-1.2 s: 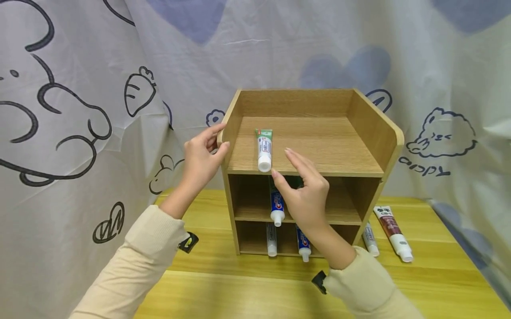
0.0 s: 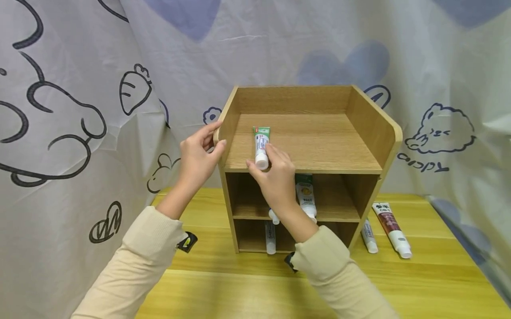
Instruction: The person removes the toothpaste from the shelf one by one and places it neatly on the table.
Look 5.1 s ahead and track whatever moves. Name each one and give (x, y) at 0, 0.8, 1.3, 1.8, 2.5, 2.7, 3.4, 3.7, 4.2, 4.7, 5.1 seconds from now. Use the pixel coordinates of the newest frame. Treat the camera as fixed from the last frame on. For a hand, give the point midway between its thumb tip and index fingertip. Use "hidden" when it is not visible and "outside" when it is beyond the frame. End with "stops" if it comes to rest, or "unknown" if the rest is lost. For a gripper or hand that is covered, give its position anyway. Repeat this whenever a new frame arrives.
white and green toothpaste tube: (262, 147) (261, 147) (266, 149) (271, 151) (288, 152) (293, 151) (311, 142) (324, 136) (350, 124) (383, 118) (410, 118)
right hand: (254, 153) (260, 152) (268, 153) (278, 155) (298, 156) (304, 155) (325, 147) (336, 141) (364, 131) (396, 126) (421, 127)

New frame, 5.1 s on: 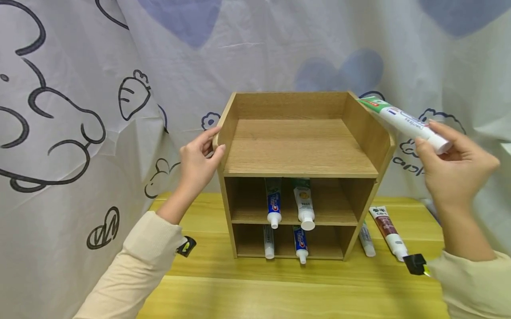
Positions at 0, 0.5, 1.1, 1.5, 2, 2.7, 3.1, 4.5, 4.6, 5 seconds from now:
white and green toothpaste tube: (404, 122) (424, 132) (438, 144) (441, 159) (439, 173) (438, 188) (434, 205) (429, 233) stops
right hand: (415, 131) (434, 140) (445, 154) (449, 169) (445, 185) (444, 200) (439, 213) (432, 235) stops

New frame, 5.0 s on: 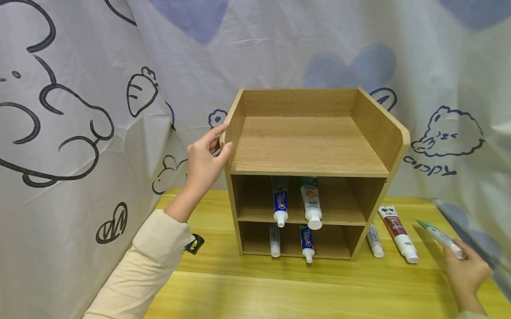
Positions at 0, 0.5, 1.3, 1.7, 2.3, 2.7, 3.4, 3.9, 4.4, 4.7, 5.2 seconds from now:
white and green toothpaste tube: (441, 237) (434, 241) (432, 239) (428, 236) (424, 234) (425, 235) stops
right hand: (442, 238) (435, 239) (434, 244) (428, 242) (427, 248) (430, 247) (439, 231) (440, 221) (439, 208) (437, 198) (431, 183)

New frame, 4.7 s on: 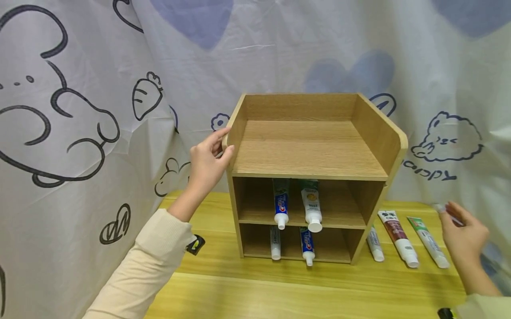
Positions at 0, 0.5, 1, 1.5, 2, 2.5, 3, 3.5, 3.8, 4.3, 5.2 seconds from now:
right hand: (436, 202) (430, 187) (424, 164) (422, 138) (399, 129) (391, 130) (390, 136) (389, 138) (388, 136) stops

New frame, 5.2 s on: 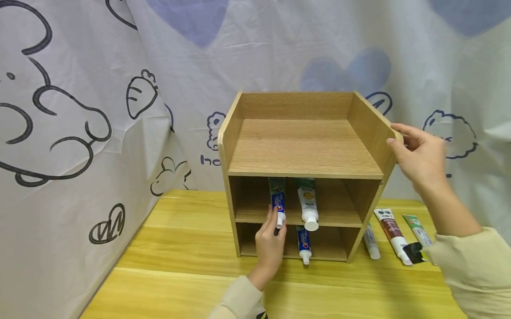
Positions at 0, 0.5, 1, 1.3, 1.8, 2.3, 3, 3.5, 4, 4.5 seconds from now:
blue and green Crest toothpaste tube: (278, 200) (277, 203) (275, 207) (276, 205) (272, 212) (267, 217) (252, 219) (244, 224) (230, 241) (211, 254)
left hand: (279, 211) (276, 213) (271, 218) (272, 216) (265, 222) (254, 228) (235, 228) (221, 230) (206, 237) (191, 247)

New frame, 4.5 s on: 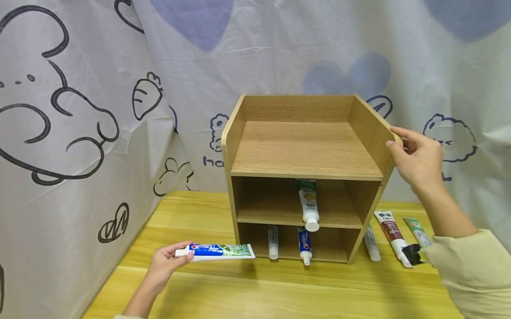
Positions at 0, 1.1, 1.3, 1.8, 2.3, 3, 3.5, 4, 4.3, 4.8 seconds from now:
blue and green Crest toothpaste tube: (216, 252) (202, 245) (204, 240) (209, 232) (215, 227) (223, 225) (228, 226) stops
left hand: (196, 245) (187, 239) (190, 236) (199, 229) (208, 224) (219, 225) (228, 229) stops

